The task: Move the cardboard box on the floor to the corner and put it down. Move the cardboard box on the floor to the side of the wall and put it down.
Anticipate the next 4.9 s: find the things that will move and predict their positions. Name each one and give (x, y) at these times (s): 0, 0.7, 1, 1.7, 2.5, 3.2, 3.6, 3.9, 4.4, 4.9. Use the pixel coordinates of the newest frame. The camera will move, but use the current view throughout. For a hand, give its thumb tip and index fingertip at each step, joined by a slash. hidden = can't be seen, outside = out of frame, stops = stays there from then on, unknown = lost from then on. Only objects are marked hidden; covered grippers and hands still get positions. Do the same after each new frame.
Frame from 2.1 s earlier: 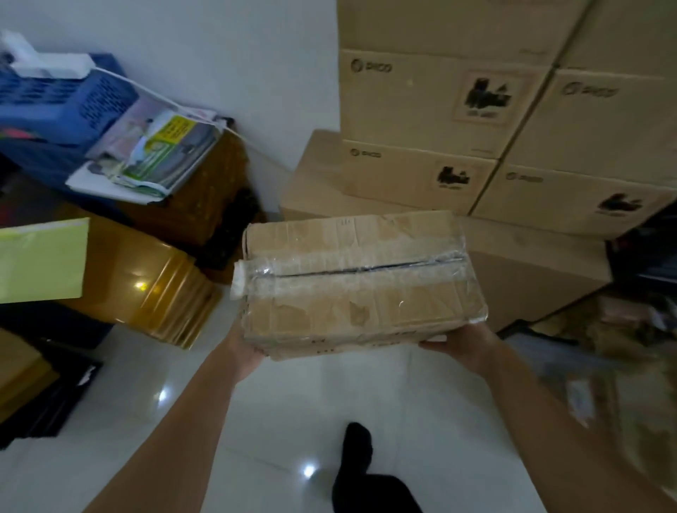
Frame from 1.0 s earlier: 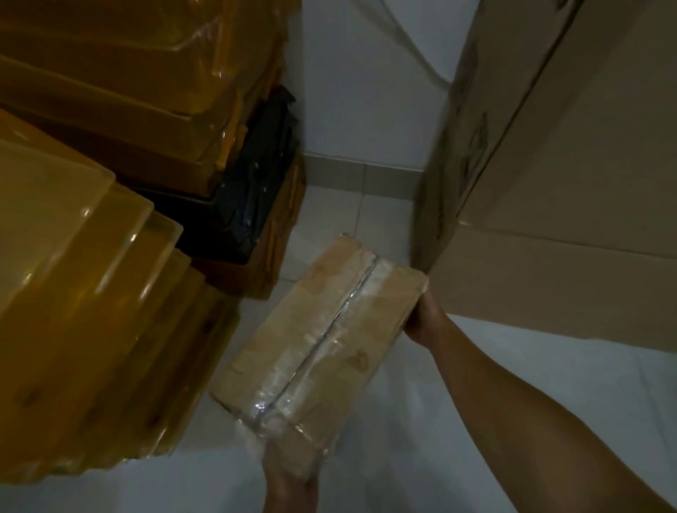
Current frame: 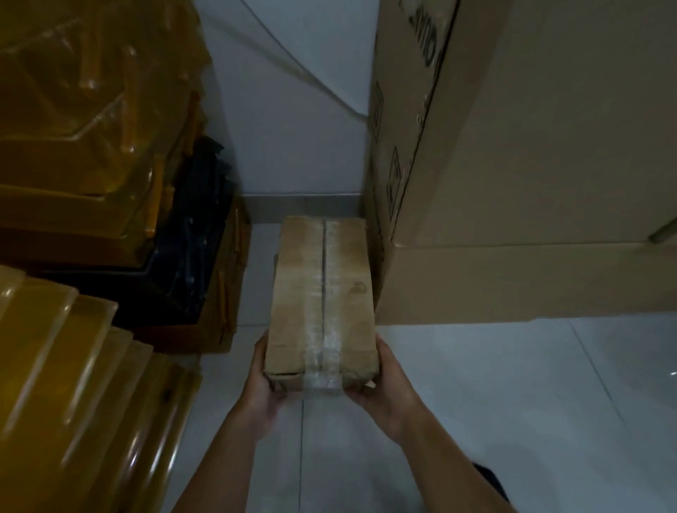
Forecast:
stacked narrow taped cardboard boxes: (322, 301) (333, 230) (334, 225) (352, 249) stops
left hand: (269, 339)/(296, 338) (287, 255)/(307, 260) (285, 267)/(298, 282) unknown
right hand: (371, 338)/(353, 339) (361, 290)/(355, 282) (360, 280)/(348, 284) unknown

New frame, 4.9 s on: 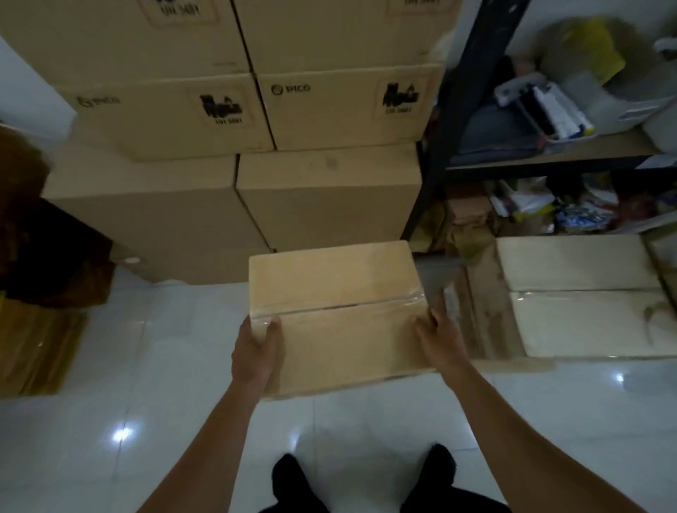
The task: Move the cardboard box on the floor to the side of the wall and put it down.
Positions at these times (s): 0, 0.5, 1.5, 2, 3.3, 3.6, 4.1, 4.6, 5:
tan cardboard box with clear tape: (338, 317) (341, 309) (340, 292) stops
pale stained cardboard box: (577, 296) (577, 296) (577, 296) (577, 296) (477, 299) (421, 287) (345, 301) (342, 284) (340, 287)
left hand: (277, 313)/(259, 314) (309, 306)/(299, 303) (336, 249)/(318, 246) (462, 231)/(428, 224) (512, 279)/(467, 268) (419, 274)/(377, 266) (298, 297)/(281, 287) (300, 283)/(288, 274) (308, 268)/(294, 258)
right hand: (414, 317)/(427, 308) (385, 314)/(393, 307) (390, 254)/(400, 248) (592, 288)/(595, 285) (624, 290)/(651, 293) (555, 276)/(572, 269) (402, 301)/(415, 294) (388, 290)/(402, 281) (377, 273)/(391, 266)

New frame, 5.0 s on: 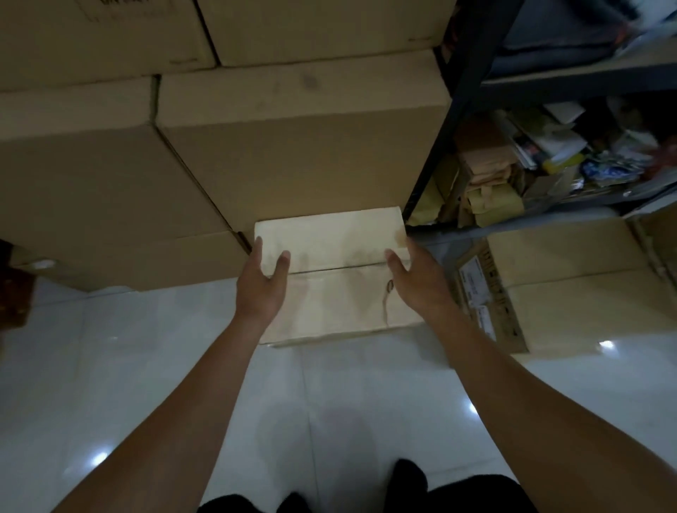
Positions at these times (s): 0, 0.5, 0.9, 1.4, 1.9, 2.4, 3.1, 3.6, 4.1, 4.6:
plain tan cardboard box: (577, 288) (577, 288) (577, 288) (577, 288) (493, 288) (505, 270) (349, 265) (329, 266) (329, 260) (295, 243)
left hand: (288, 249)/(266, 238) (383, 145)/(327, 157) outside/(619, 178) (600, 243)/(537, 248) (522, 277)/(482, 280) (573, 247)/(506, 242) (258, 267)/(226, 268) (255, 223)/(228, 232) (263, 214)/(217, 202) (500, 286)/(440, 260)
right hand: (387, 249)/(402, 239) (645, 158)/(566, 183) outside outside (624, 268)/(638, 267) outside (495, 232)/(510, 202) (399, 216)/(416, 200) (409, 215)/(417, 198) outside/(664, 295)

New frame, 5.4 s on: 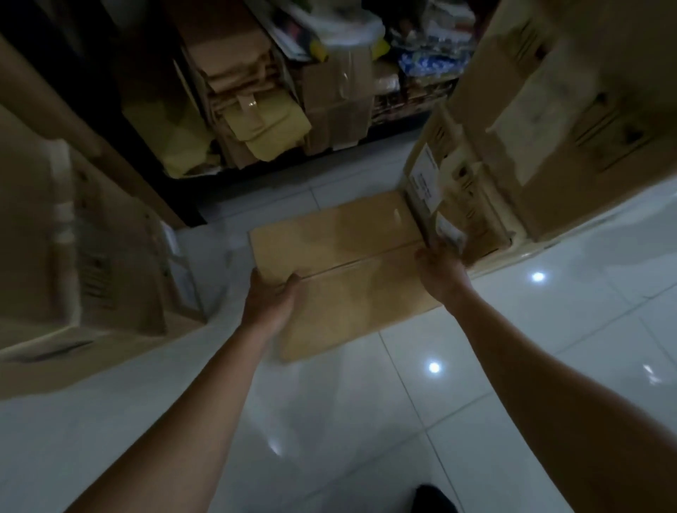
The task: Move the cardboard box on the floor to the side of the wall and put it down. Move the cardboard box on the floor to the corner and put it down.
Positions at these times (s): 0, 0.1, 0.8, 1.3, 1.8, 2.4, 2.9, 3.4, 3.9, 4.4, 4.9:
tan cardboard box with white scuff: (344, 273) (341, 273) (315, 202) hidden hidden hidden outside outside outside outside outside
left hand: (296, 268)/(254, 266) (296, 271)/(254, 270) (177, 157)/(132, 170) unknown
right hand: (422, 252)/(422, 248) (415, 253)/(418, 251) (471, 124)/(480, 139) unknown

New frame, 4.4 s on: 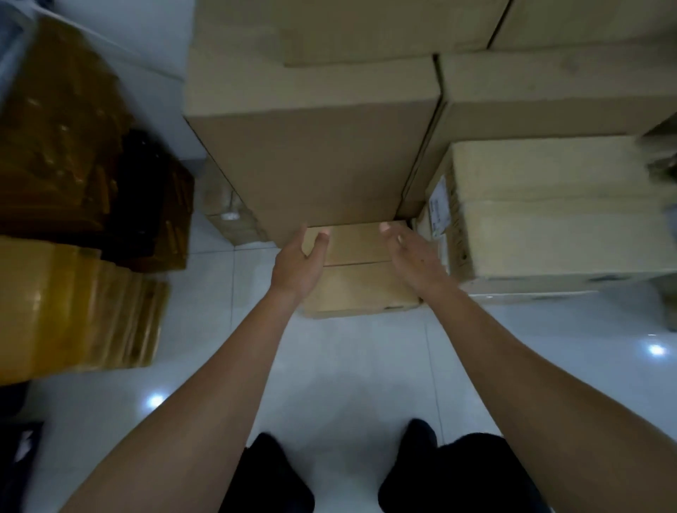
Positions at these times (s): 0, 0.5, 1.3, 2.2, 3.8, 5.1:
stacked taped cardboard boxes with lettering: outside outside outside outside hidden (150, 301)
left hand: (325, 228)/(303, 221) (505, 87)/(405, 107) unknown
right hand: (384, 225)/(385, 229) outside/(645, 165) unknown

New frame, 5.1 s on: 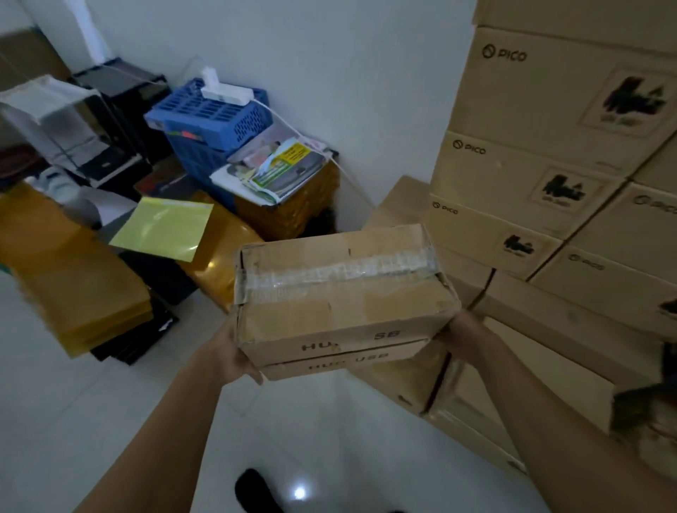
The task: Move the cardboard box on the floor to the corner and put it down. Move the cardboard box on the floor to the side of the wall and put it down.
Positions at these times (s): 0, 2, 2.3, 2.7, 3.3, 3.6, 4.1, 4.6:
stacked taped cardboard boxes with lettering: (341, 299) (343, 250) (345, 241) (355, 230) (353, 217) stops
left hand: (254, 314)/(279, 322) (318, 244)/(325, 258) (311, 237)/(317, 252) (334, 227)/(342, 240) (329, 237)/(331, 246) (337, 217)/(339, 223) (350, 217)/(360, 216) (442, 368)/(457, 343)
right hand: (425, 291)/(411, 289) (330, 281)/(330, 277) (346, 281)/(345, 294) (355, 270)/(356, 270) (344, 242)/(345, 248) (340, 220)/(351, 232) (353, 224)/(370, 247) (441, 383)/(474, 420)

